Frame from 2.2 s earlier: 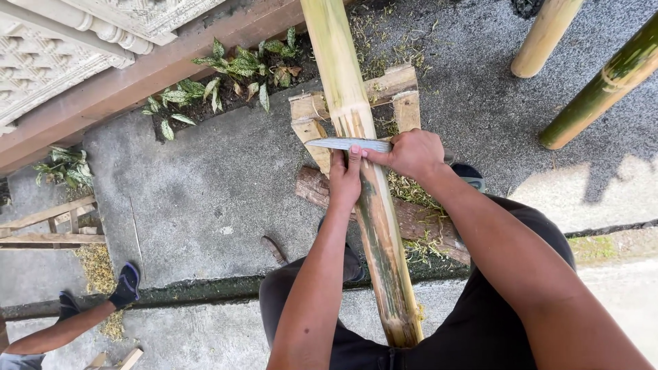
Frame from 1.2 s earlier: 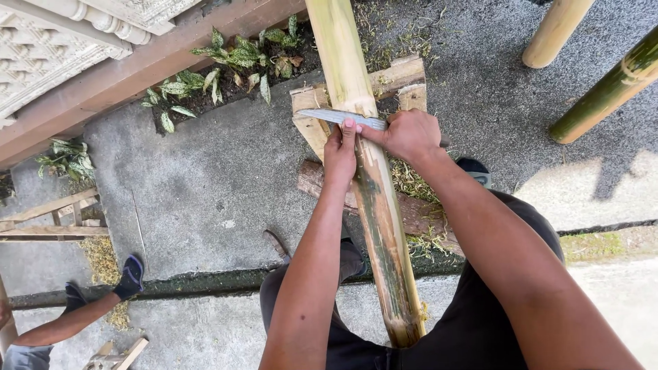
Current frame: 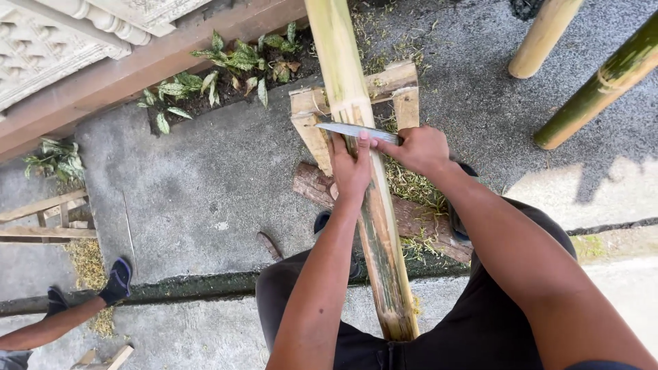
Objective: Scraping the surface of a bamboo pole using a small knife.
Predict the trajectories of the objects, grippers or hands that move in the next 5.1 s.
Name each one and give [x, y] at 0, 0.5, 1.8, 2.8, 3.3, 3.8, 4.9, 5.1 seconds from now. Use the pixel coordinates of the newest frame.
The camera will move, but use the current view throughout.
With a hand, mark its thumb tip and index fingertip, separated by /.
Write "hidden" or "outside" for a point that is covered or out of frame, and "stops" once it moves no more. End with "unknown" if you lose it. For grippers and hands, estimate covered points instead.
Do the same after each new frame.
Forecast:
small knife: [382, 136] [379, 140] [365, 106] [389, 112] [376, 133] [373, 123] [385, 136] [384, 127]
left hand: [365, 133]/[337, 126] [368, 142]/[329, 127] [358, 104]/[345, 115] [350, 109]/[340, 120] [353, 132]/[338, 119] [347, 119]/[339, 112] [361, 132]/[341, 128] [362, 126]/[337, 125]
right hand: [373, 145]/[404, 153] [372, 153]/[402, 153] [364, 115]/[387, 140] [392, 128]/[417, 152] [369, 145]/[410, 147] [365, 134]/[404, 141] [376, 146]/[415, 152] [375, 140]/[413, 148]

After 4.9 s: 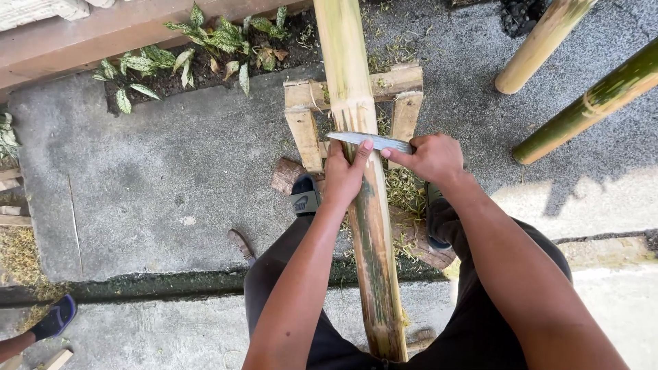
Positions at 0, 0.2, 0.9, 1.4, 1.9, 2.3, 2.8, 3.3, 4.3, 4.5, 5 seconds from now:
small knife: [391, 145] [390, 136] [394, 155] [390, 145] [385, 129] [383, 118] [373, 105] [388, 132] [397, 152] [394, 147] [391, 133]
left hand: [370, 140]/[343, 132] [371, 133]/[339, 128] [365, 156]/[351, 154] [362, 145]/[349, 140] [356, 125]/[350, 124] [355, 109]/[355, 118] [356, 98]/[356, 129] [362, 132]/[350, 128] [366, 154]/[357, 146] [364, 149]/[356, 144] [360, 133]/[352, 130]
right hand: [382, 155]/[417, 164] [381, 149]/[415, 159] [383, 169]/[423, 169] [378, 159]/[418, 161] [372, 141]/[413, 149] [371, 128]/[411, 139] [369, 117]/[394, 144] [378, 146]/[419, 152] [385, 167]/[427, 166] [382, 162]/[424, 163] [378, 146]/[419, 153]

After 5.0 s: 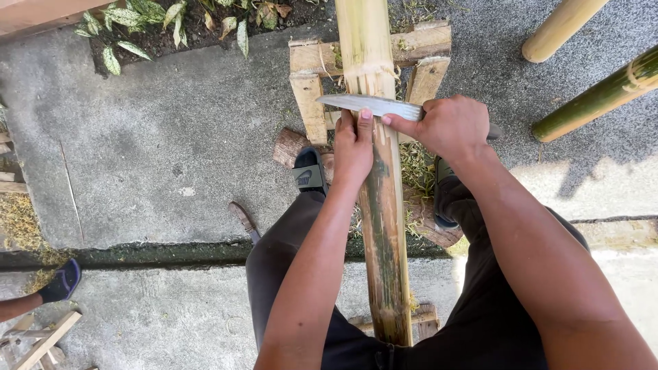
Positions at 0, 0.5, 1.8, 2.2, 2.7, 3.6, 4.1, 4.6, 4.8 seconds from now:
small knife: [400, 109] [385, 81] [401, 139] [400, 131] [393, 95] [400, 110] [411, 150] [406, 143] [402, 132]
left hand: [365, 109]/[356, 104] [360, 76]/[360, 87] [367, 144]/[357, 130] [365, 134]/[360, 126] [364, 87]/[358, 91] [367, 108]/[357, 107] [385, 155]/[355, 135] [380, 147]/[354, 136] [373, 132]/[345, 126]
right hand: [385, 125]/[431, 132] [380, 90]/[413, 123] [389, 158]/[437, 156] [387, 148]/[435, 149] [385, 106]/[420, 129] [387, 123]/[429, 136] [402, 165]/[444, 162] [395, 158]/[436, 158] [389, 144]/[428, 147]

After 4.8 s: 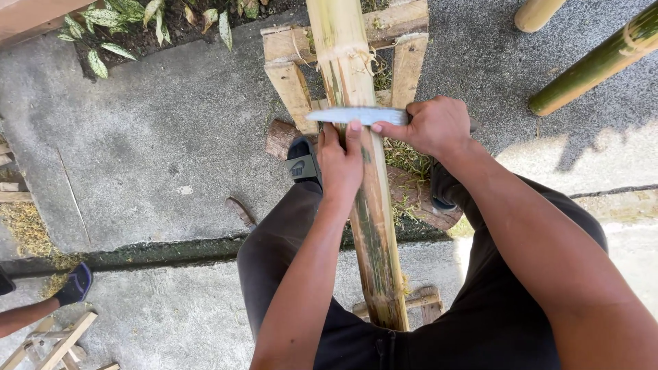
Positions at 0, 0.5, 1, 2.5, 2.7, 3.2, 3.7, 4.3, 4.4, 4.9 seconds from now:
small knife: [387, 116] [395, 139] [387, 122] [380, 112] [383, 133] [381, 122] [384, 126] [389, 142] stops
left hand: [355, 119]/[329, 115] [368, 143]/[339, 131] [361, 123]/[330, 118] [351, 115]/[334, 112] [355, 135]/[337, 125] [351, 127]/[340, 119] [356, 131]/[345, 122] [367, 147]/[337, 130] [367, 146]/[337, 128] [361, 139]/[339, 126]
right hand: [374, 130]/[416, 130] [386, 154]/[425, 152] [376, 135]/[414, 137] [370, 127]/[408, 135] [375, 145]/[412, 142] [371, 136]/[411, 133] [373, 143]/[412, 141] [379, 155]/[417, 149] stops

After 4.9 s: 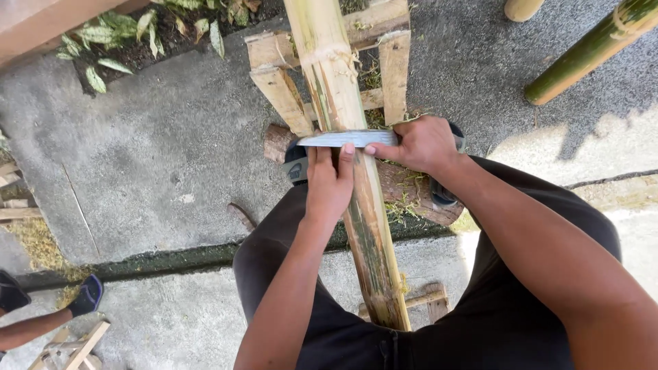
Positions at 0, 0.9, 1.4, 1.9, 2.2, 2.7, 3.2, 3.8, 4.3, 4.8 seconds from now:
small knife: [376, 139] [376, 127] [374, 134] [376, 123] [374, 115] [370, 96] [365, 86] [361, 78] [356, 60] [349, 46]
left hand: [348, 142]/[327, 130] [351, 130]/[327, 119] [326, 132]/[324, 116] [302, 102]/[332, 108] [298, 93]/[333, 106] [289, 77]/[342, 97] [283, 67]/[340, 89] [281, 57]/[331, 84] [273, 40]/[330, 67] [264, 30]/[322, 50]
right hand: [367, 152]/[405, 145] [368, 141]/[405, 139] [362, 150]/[410, 140] [358, 143]/[407, 131] [357, 133]/[410, 122] [349, 119]/[409, 111] [346, 109]/[409, 100] [343, 99]/[408, 95] [338, 83]/[402, 72] [333, 71]/[396, 60]

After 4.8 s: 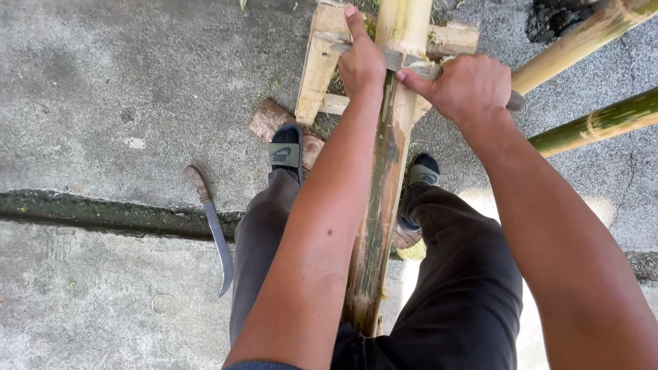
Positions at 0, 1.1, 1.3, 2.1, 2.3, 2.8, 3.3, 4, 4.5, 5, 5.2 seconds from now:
small knife: [419, 68] [482, 122] [500, 117] [411, 141] [408, 142] [412, 108] [410, 119] [419, 78] [416, 142] [424, 115] [433, 100]
left hand: [347, 12]/[382, 59] [424, 44]/[393, 19] [446, 174]/[421, 160] [359, 98]/[375, 125] [360, 97]/[377, 112] [373, 61]/[385, 94] [368, 68]/[383, 106] [374, 24]/[390, 67] [376, 98]/[386, 116] [395, 57]/[402, 101] [404, 47]/[405, 97]
right hand: [401, 84]/[453, 99] [514, 112]/[471, 139] [540, 97]/[495, 128] [396, 153]/[440, 165] [396, 153]/[439, 164] [398, 121]/[441, 140] [396, 131]/[440, 141] [402, 90]/[448, 109] [406, 151]/[446, 159] [415, 118]/[449, 138] [421, 113]/[459, 129]

